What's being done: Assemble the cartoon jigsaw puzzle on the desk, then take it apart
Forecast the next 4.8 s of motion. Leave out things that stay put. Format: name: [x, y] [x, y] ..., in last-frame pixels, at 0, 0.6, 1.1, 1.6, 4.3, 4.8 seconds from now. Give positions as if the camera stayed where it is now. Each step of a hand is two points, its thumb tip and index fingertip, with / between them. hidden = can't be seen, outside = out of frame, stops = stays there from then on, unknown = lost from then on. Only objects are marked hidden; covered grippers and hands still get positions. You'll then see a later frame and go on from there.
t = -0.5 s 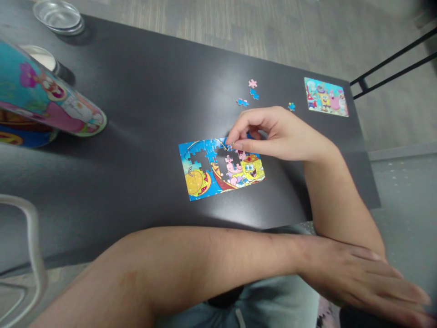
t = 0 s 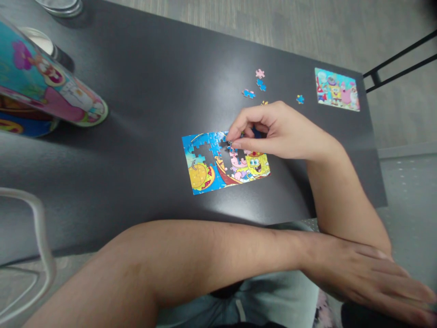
left hand: [375, 288]/outside [369, 281]/outside [369, 282]/outside [369, 286]/outside [375, 291]/outside [335, 266]/[343, 259]
right hand: [229, 153]/[230, 145] [232, 148]/[228, 144] [235, 165]/[229, 156] [235, 148]/[244, 139] [223, 143]/[232, 127] [226, 136]/[229, 126]

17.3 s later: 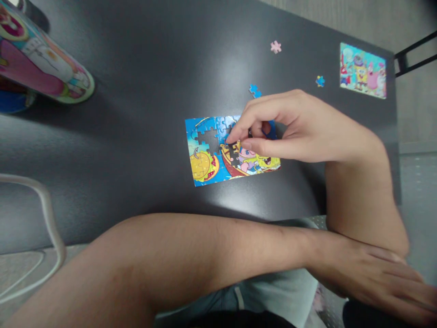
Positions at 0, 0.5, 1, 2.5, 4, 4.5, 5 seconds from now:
right hand: [239, 161]/[234, 153] [244, 160]/[239, 146] [240, 159]/[234, 154] [238, 151]/[245, 140] [241, 155]/[235, 153] [240, 154]/[238, 145] [238, 160]/[244, 151]

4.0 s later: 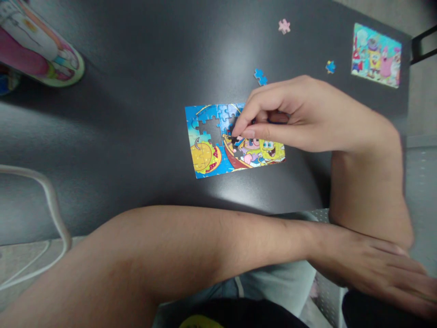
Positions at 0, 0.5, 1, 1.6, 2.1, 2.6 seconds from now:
yellow and orange puzzle piece: [238, 140] [238, 141] [237, 140] [239, 138] [240, 135] [240, 129]
right hand: [244, 146]/[238, 144] [243, 145]/[240, 135] [241, 151]/[247, 141] [244, 147]/[248, 138] [246, 145]/[238, 141] [244, 144]/[240, 127]

